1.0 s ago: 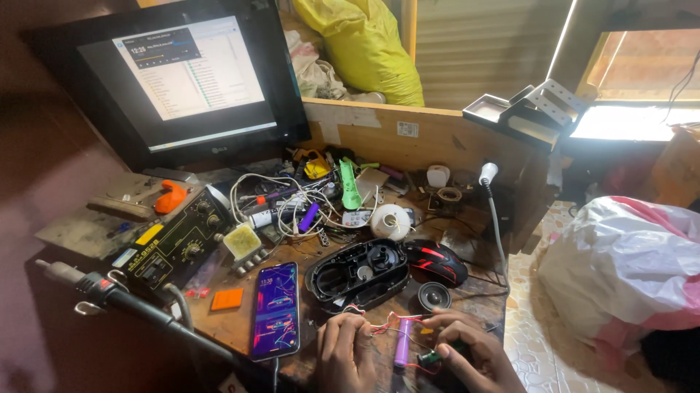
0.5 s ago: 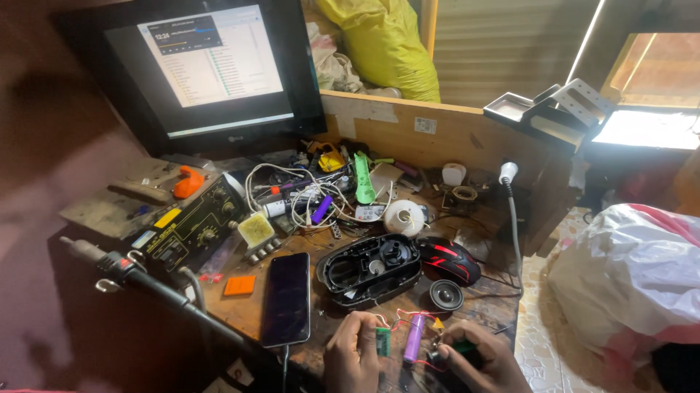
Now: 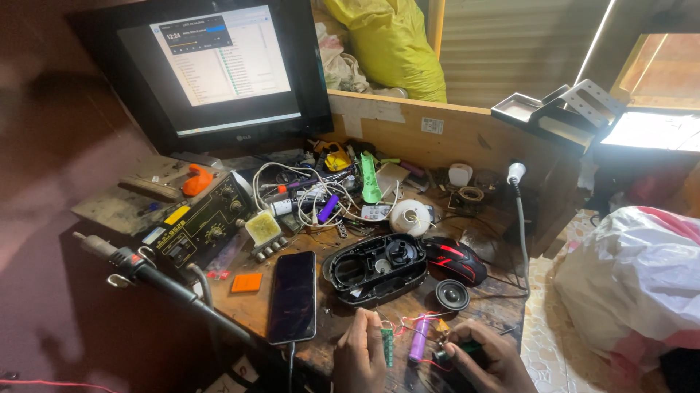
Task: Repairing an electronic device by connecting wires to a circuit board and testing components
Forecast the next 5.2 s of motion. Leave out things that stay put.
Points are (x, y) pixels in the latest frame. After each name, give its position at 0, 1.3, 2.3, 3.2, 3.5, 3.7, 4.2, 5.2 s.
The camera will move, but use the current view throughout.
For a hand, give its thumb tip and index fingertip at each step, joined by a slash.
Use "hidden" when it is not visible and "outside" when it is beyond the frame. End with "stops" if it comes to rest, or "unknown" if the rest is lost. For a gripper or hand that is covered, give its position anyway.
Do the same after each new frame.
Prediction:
small green circuit board: (387, 346) (388, 339) (396, 344) (391, 330) (384, 334) (385, 337) (393, 340) (396, 344)
green-handled screwdriver: (462, 349) (462, 349) (462, 350) (462, 349) (479, 343) stops
left hand: (373, 319)/(379, 332) (374, 320)/(384, 317) (406, 353)/(410, 332) (391, 327)/(383, 310) (380, 323)/(372, 302) (376, 322)/(373, 305) (383, 324)/(383, 312) (411, 345)/(408, 336)
right hand: (449, 346)/(450, 348) (450, 343)/(452, 347) (447, 347)/(440, 338) (452, 341)/(442, 333) (393, 356)/(394, 321) (388, 355)/(390, 314) (399, 358)/(397, 317) (415, 350)/(409, 335)

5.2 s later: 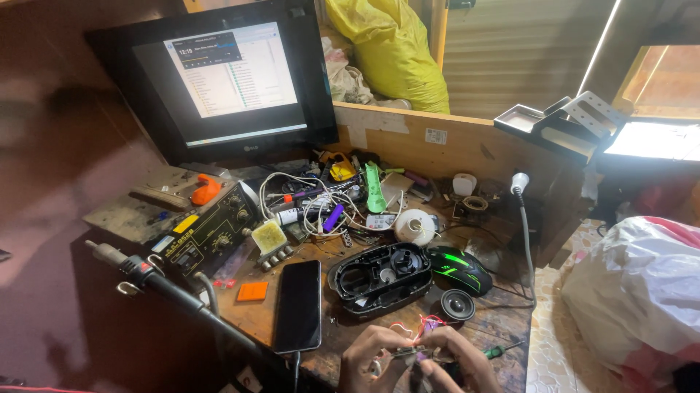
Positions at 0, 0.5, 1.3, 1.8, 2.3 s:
small green circuit board: (402, 354) (408, 356) (409, 344) stops
left hand: (417, 355)/(414, 346) (421, 355)/(417, 351) (418, 347)/(408, 337) stops
right hand: (421, 360)/(416, 346) (427, 352)/(419, 347) (462, 332)/(449, 336) (470, 332)/(457, 337) (462, 334)/(450, 335)

